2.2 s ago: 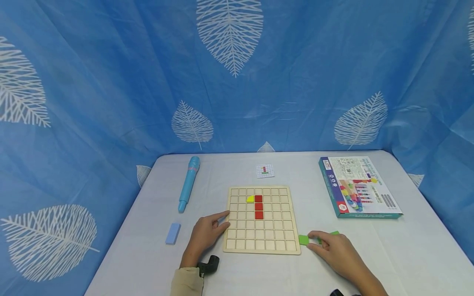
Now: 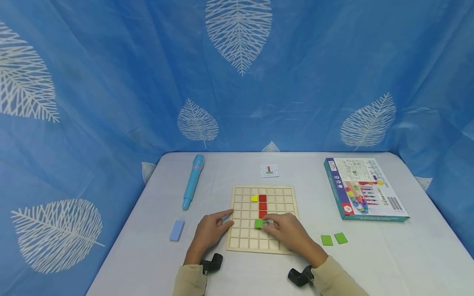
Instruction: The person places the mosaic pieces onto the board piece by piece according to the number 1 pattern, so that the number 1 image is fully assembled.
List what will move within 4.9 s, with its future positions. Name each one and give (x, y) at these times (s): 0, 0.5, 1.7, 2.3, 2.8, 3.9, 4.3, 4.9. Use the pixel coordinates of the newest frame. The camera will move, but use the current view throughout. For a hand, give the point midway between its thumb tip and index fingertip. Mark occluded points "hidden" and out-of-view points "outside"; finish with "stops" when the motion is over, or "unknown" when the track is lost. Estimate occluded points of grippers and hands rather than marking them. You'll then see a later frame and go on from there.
green square mosaic tile: (327, 240) (327, 240) (327, 240) (327, 240) (327, 240) (328, 239) (325, 239) (302, 230)
right hand: (263, 226) (259, 226) (275, 227) (310, 237) (328, 243) (329, 242) (325, 241) (304, 233)

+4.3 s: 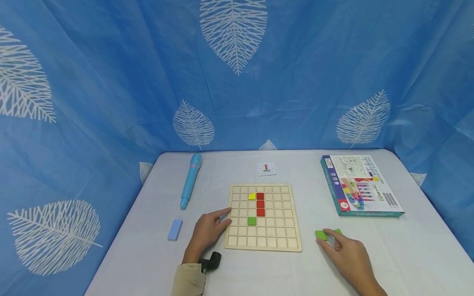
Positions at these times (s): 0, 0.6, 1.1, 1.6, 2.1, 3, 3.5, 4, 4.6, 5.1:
green square mosaic tile: (321, 235) (299, 228) (280, 227) (268, 222) (262, 221) stops
right hand: (322, 237) (301, 230) (282, 228) (268, 225) (262, 224) (263, 223) (264, 223) (287, 222) (330, 235) (345, 240)

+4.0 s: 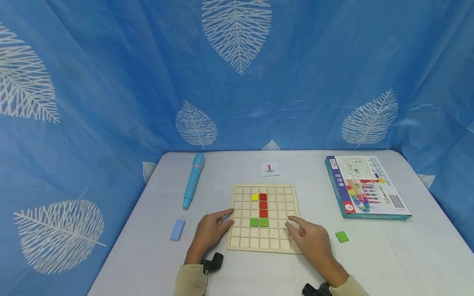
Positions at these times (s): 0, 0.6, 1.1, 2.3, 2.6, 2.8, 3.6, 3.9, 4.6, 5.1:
green square mosaic tile: (342, 237) (342, 237) (342, 236) (342, 236) (338, 236) (333, 234) (302, 231) (293, 229) (276, 224) (273, 223)
right hand: (289, 223) (334, 238) (349, 243) (349, 243) (345, 240) (340, 238) (307, 234) (298, 232) (280, 225) (277, 225)

